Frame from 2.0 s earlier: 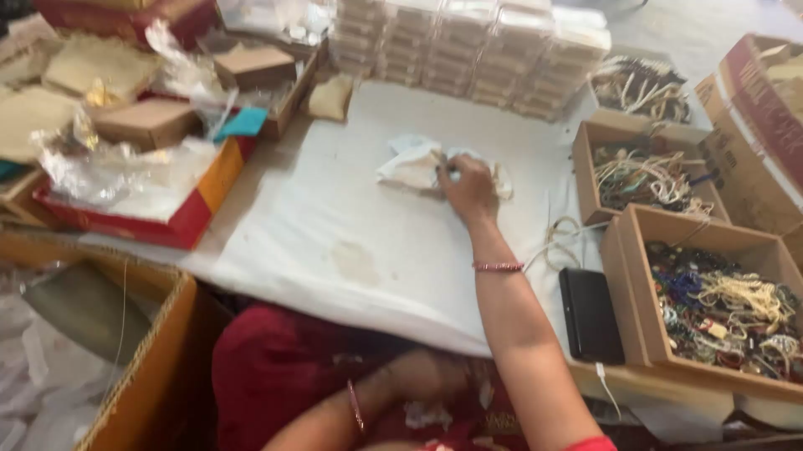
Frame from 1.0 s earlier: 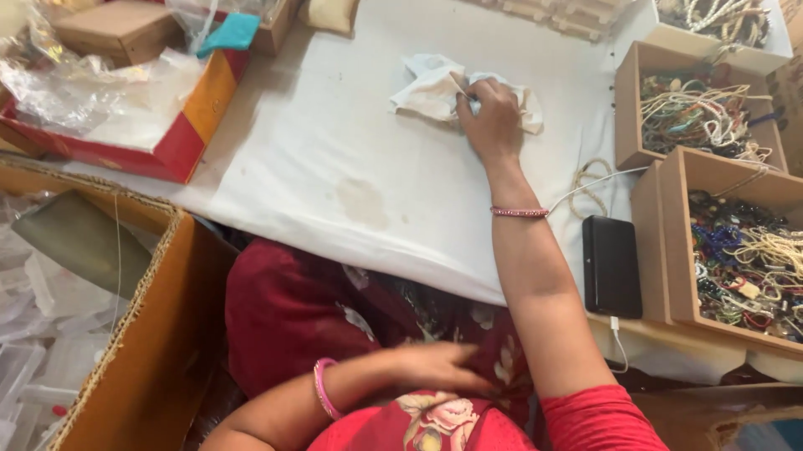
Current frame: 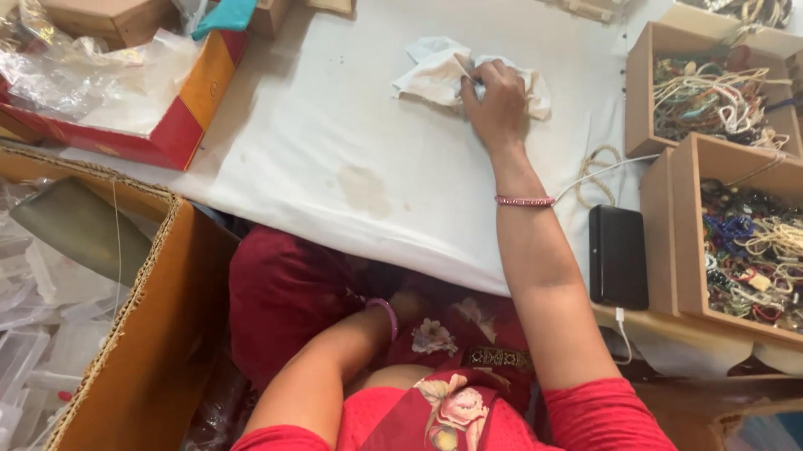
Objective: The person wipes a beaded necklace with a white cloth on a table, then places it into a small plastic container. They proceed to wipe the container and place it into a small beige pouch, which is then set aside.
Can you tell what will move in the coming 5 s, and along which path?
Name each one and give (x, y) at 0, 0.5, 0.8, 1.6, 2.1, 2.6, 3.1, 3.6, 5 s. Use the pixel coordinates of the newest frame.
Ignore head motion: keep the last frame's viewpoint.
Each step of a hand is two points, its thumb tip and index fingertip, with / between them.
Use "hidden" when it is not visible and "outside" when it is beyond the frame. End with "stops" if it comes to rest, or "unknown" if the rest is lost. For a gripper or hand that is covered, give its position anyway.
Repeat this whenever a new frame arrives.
white cloth: (457, 78) (464, 78) (461, 79) (467, 78) (507, 57) (518, 70) (499, 81) (511, 66) (508, 70)
left hand: (450, 314)/(452, 310) (457, 322)/(459, 304) (412, 312)/(397, 302) (361, 176)/(317, 158) (459, 129)/(455, 59) (479, 121)/(460, 28) (483, 121)/(460, 20) (473, 117)/(467, 23) (468, 124)/(449, 36)
right hand: (465, 82)/(472, 80) (470, 81)/(476, 79) (468, 84)/(475, 82) (464, 79)/(475, 67) (515, 83)/(512, 61) (502, 75)/(510, 76) (498, 73)/(506, 96) (473, 96)/(468, 85) (491, 84)/(498, 66)

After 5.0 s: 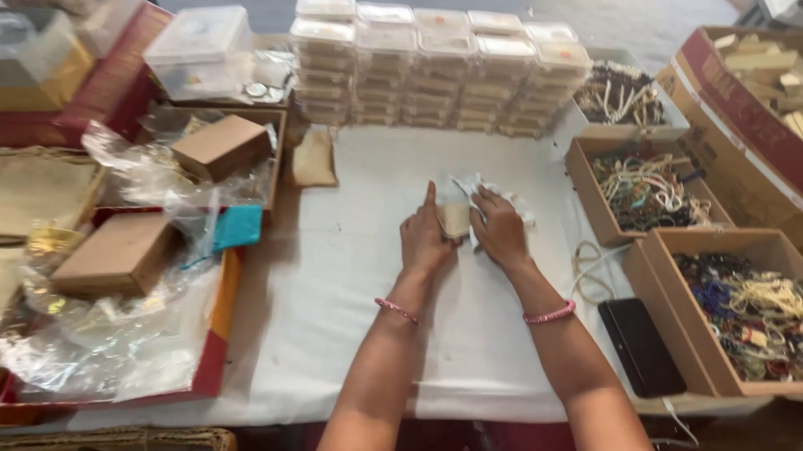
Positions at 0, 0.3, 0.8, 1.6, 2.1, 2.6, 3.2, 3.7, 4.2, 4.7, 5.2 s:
white cloth: (489, 200) (474, 212) (491, 200) (546, 216) stops
small clear plastic container: (454, 219) (459, 221) (467, 223) (560, 36) (536, 32) (531, 32) (570, 41) stops
black beaded necklace: hidden hidden hidden hidden hidden hidden hidden hidden hidden (704, 281) (700, 265)
left hand: (462, 243)/(428, 182) (451, 236)/(430, 186) (461, 251)/(425, 185) (485, 247)/(467, 208) (483, 245)/(463, 210) (483, 243)/(462, 208) (488, 254)/(474, 217) (501, 236)/(486, 226) (479, 266)/(477, 253) stops
right hand: (474, 209)/(473, 194) (450, 234)/(445, 214) (499, 216)/(494, 204) (565, 44)/(562, 37) (550, 30)/(543, 21) (549, 33)/(542, 27) (650, 56)/(656, 25) outside (718, 285)/(693, 264) (743, 264)/(741, 264) (713, 244)/(705, 246)

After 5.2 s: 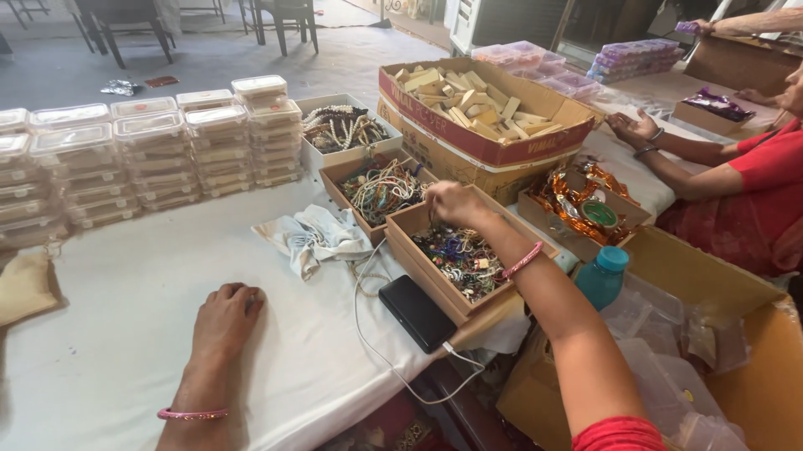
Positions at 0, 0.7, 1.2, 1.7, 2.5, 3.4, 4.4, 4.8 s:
beige beaded necklace: (369, 278) (369, 278) (369, 278) (369, 278) hidden (245, 316) (236, 287) (223, 281)
black beaded necklace: (433, 228) (423, 220) (422, 209) (302, 229) (306, 286) (332, 282) hidden hidden
left hand: (258, 303)/(253, 291) (260, 302)/(256, 290) (262, 302)/(257, 290) (253, 288)/(245, 276) (282, 306)/(280, 291) (234, 290)/(226, 283) (209, 259)/(206, 256) (171, 290)/(172, 272)
right hand: (432, 210)/(430, 213) (420, 197)/(412, 193) (425, 164)/(414, 162) (317, 175)/(299, 154) (348, 265)/(342, 253) (330, 254)/(319, 250) (238, 298)/(218, 267) (252, 267)/(246, 258)

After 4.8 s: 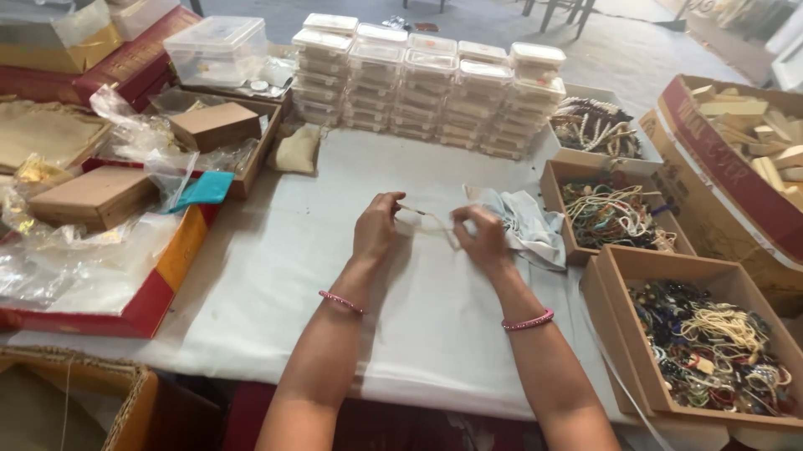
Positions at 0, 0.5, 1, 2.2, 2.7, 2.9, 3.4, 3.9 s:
white cloth: (523, 223) (474, 215) (488, 220) (459, 223) (420, 205) (441, 206) (417, 208) (423, 200)
beige beaded necklace: (429, 220) (425, 227) (434, 221) (421, 226) (405, 223) (412, 221) (404, 228) hidden
left hand: (394, 207)/(402, 193) (407, 230)/(406, 225) (403, 231)/(403, 226) (392, 223)/(390, 216) (396, 218)/(387, 214) (392, 216)/(385, 214) (395, 219)/(389, 217) (402, 221)/(390, 219)
right hand: (456, 222)/(455, 212) (461, 211)/(453, 195) (476, 217)/(472, 211) (457, 224)/(454, 220) (430, 220)/(425, 199) (452, 222)/(438, 212) (426, 234)/(408, 217) (442, 225)/(421, 205)

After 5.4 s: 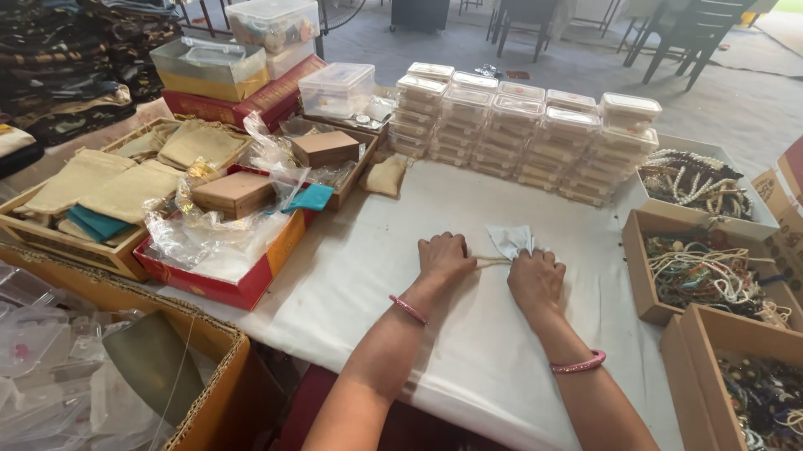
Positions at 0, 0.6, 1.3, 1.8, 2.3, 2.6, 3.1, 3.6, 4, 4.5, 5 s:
white cloth: (514, 243) (527, 249) (529, 250) (512, 253) (503, 251) (590, 264) (586, 265) (517, 234) (513, 249) (492, 247) (526, 232)
beige beaded necklace: (492, 261) (498, 262) (497, 260) (492, 265) (487, 265) (510, 264) (493, 250) (483, 253) (478, 258) (489, 259) (499, 260)
left hand: (469, 258)/(464, 253) (471, 257)/(465, 254) (468, 255)/(468, 250) (469, 256)/(467, 251) (471, 255)/(470, 258) (474, 262)/(473, 260) (460, 234)/(463, 230) (458, 246)/(454, 241) (463, 252)/(458, 247) (462, 254)/(460, 249) (472, 254)/(462, 249)
right hand: (520, 260)/(521, 258) (544, 262)/(538, 255) (539, 260)/(534, 258) (528, 266)/(522, 260) (517, 267)/(504, 259) (553, 260)/(551, 246) (529, 264)/(530, 258) (527, 252)/(521, 231) (517, 265)/(524, 255) (485, 270)/(473, 253) (535, 259)/(522, 231)

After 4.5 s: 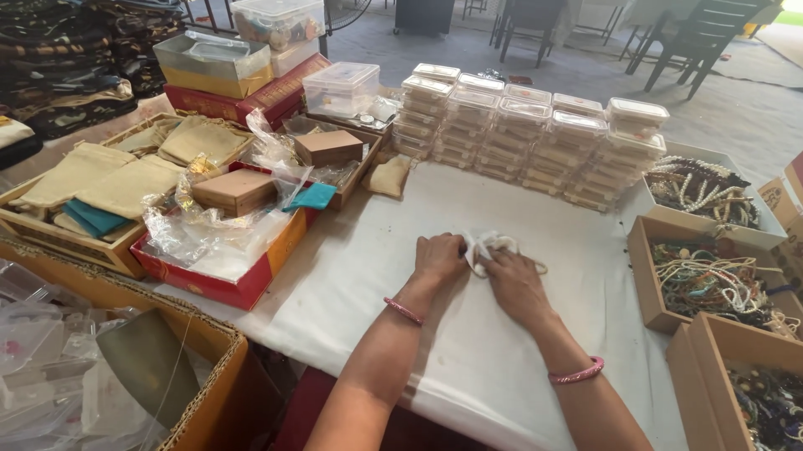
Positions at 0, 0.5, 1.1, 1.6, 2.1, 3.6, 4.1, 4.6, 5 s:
white cloth: (496, 251) (530, 236) (524, 239) (553, 247) (502, 247) (586, 263) (583, 253) (510, 254) (494, 251)
beige beaded necklace: (491, 263) (502, 264) (498, 264) (508, 264) (488, 264) (506, 259) (502, 264) (494, 268) hidden
left hand: (465, 257)/(463, 251) (475, 257)/(465, 252) (471, 260)/(467, 251) (468, 260)/(467, 254) (468, 259)/(463, 248) (505, 242)/(509, 254) (470, 252)/(465, 243) (471, 259)/(457, 241) (472, 257)/(463, 246)
right hand: (488, 274)/(476, 256) (538, 263)/(526, 235) (530, 258)/(528, 250) (553, 270)/(548, 252) (525, 267)/(512, 252) (517, 252)/(520, 243) (567, 267)/(577, 252) (528, 271)/(516, 254) (501, 264)/(497, 242)

